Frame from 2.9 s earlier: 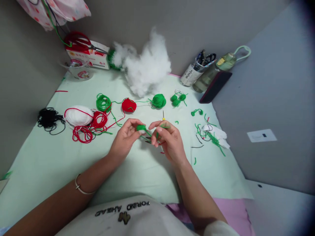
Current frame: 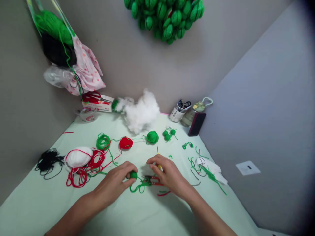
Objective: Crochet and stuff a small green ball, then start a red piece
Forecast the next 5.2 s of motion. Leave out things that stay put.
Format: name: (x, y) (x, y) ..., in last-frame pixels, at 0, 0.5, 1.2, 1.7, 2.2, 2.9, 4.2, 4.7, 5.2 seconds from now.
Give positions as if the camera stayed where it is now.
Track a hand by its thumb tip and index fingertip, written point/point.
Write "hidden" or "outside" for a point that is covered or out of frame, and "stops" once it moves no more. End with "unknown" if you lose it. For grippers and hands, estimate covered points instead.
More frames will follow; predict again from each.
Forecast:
small green crocheted ball: (133, 175) (135, 179) (135, 179) (135, 179) (134, 179) (143, 166) (135, 167) (136, 168) (134, 170)
small tuft of white stuffing: hidden hidden (120, 115) (90, 126) (105, 152) (132, 170) (135, 174) (134, 173) (129, 172)
left hand: (135, 179)/(137, 176) (121, 108)/(116, 99) (124, 118)/(119, 120) (94, 112)/(99, 117) (113, 150)/(109, 156) (134, 170)/(136, 165) (136, 169)/(135, 164) (139, 172)/(137, 164) (137, 172)/(133, 167)
right hand: (151, 165)/(146, 166) (134, 124)/(129, 122) (118, 114)/(119, 112) (132, 105)/(134, 92) (140, 182)/(133, 182) (140, 171)/(143, 163) (149, 165)/(151, 169) (138, 174)/(146, 183) (135, 177)/(135, 185)

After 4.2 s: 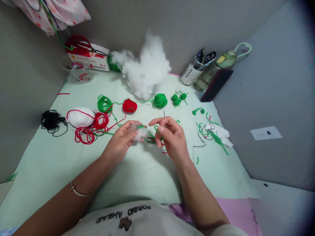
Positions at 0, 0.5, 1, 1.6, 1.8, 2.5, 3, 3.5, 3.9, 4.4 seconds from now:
left hand: (142, 130)/(141, 126) (145, 133)/(143, 126) (143, 133)/(138, 128) (138, 125)/(136, 130) (145, 134)/(138, 129) (145, 134)/(137, 131) (143, 132)/(137, 132) (145, 132)/(134, 130) (142, 132)/(135, 132) (144, 133)/(135, 132)
right hand: (157, 125)/(159, 130) (144, 135)/(153, 143) (141, 137)/(142, 145) (143, 136)/(149, 142) (144, 138)/(149, 143) (146, 135)/(148, 141) (143, 136)/(148, 141) (140, 137)/(144, 143) stops

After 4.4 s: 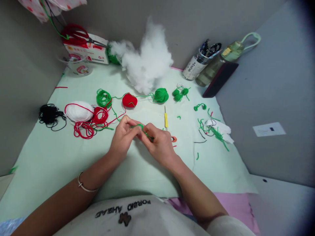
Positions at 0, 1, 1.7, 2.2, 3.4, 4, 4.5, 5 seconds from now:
small green crocheted ball: (140, 126) (142, 128) (142, 130) (138, 127) (136, 125) (132, 121) (134, 120) (131, 118)
yellow crochet hook: (166, 120) (166, 120) (166, 120) (166, 120) (166, 120) (166, 116) (156, 128) (148, 136)
small tuft of white stuffing: (141, 129) (139, 129) (141, 128) (141, 128) (138, 127) (134, 124) (135, 124) (132, 122)
left hand: (144, 128)/(135, 127) (141, 127)/(134, 125) (144, 128)/(137, 126) (145, 129)/(135, 125) (143, 126)/(134, 123) (137, 122)/(133, 116) (140, 123)/(136, 116) (136, 121)/(132, 113)
right hand: (141, 133)/(146, 138) (151, 127)/(156, 131) (145, 130)/(146, 136) (140, 128)/(146, 135) (141, 133)/(142, 137) (165, 119)/(166, 112) (154, 127)/(149, 121) (143, 130)/(135, 134)

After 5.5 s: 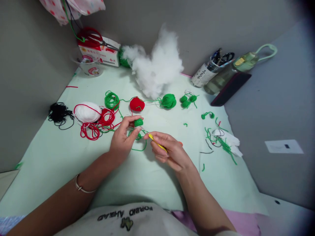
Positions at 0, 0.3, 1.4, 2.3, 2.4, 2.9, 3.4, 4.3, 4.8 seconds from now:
small green crocheted ball: (138, 123) (142, 127) (136, 122) (142, 128) (143, 128) (138, 125) (140, 124) (144, 128) (149, 129)
yellow crochet hook: (158, 143) (163, 152) (163, 167) (163, 151) (153, 140) (160, 154) (171, 145) (184, 135) (184, 135)
left hand: (142, 128)/(140, 118) (145, 130)/(143, 123) (139, 124)/(138, 118) (146, 128)/(142, 125) (146, 129)/(143, 127) (139, 126)/(138, 119) (142, 124)/(142, 121) (147, 130)/(145, 126) (149, 131)/(149, 127)
right hand: (152, 137)/(146, 140) (149, 136)/(144, 140) (143, 159)/(134, 170) (151, 135)/(146, 140) (149, 136)/(144, 142) (145, 144)/(134, 154) (165, 130)/(165, 119) (146, 134)/(151, 145) (148, 132)/(158, 144)

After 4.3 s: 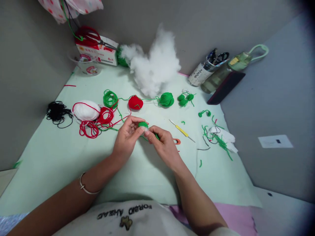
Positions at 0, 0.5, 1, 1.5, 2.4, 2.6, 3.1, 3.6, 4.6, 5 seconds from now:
left hand: (146, 127)/(144, 123) (148, 128)/(148, 124) (143, 128)/(138, 127) (147, 130)/(142, 127) (145, 129)/(139, 126) (148, 129)/(141, 124) (146, 131)/(141, 127) (146, 129)/(141, 128) (147, 128)/(142, 124) (148, 129)/(145, 125)
right hand: (145, 130)/(150, 142) (147, 129)/(156, 140) (142, 137)/(144, 145) (146, 131)/(152, 142) (142, 138)/(143, 145) (145, 132)/(145, 143) (145, 133)/(151, 143) (144, 134)/(149, 143) (146, 128)/(144, 141) (146, 130)/(151, 141)

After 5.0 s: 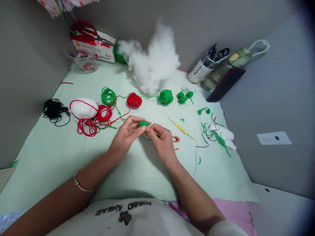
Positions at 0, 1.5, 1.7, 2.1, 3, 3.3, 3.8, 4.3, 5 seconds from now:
small green crocheted ball: (144, 125) (138, 123) (139, 123) (140, 124) (140, 123) (133, 117) (142, 123) (145, 126) (143, 129)
yellow crochet hook: (181, 128) (167, 124) (161, 149) (160, 147) (162, 146) (171, 146) (177, 122) stops
left hand: (146, 127)/(143, 122) (142, 124)/(141, 119) (144, 126)/(143, 119) (143, 127)/(144, 120) (140, 124)/(143, 120) (137, 119)/(137, 111) (146, 124)/(141, 119) (148, 127)/(147, 123) (145, 128)/(146, 128)
right hand: (145, 127)/(149, 139) (165, 123)/(164, 125) (149, 131)/(147, 133) (146, 132)/(140, 134) (145, 133)/(140, 137) (160, 130)/(155, 129) (149, 130)/(149, 136) (149, 129)/(150, 136) (144, 132)/(143, 138)

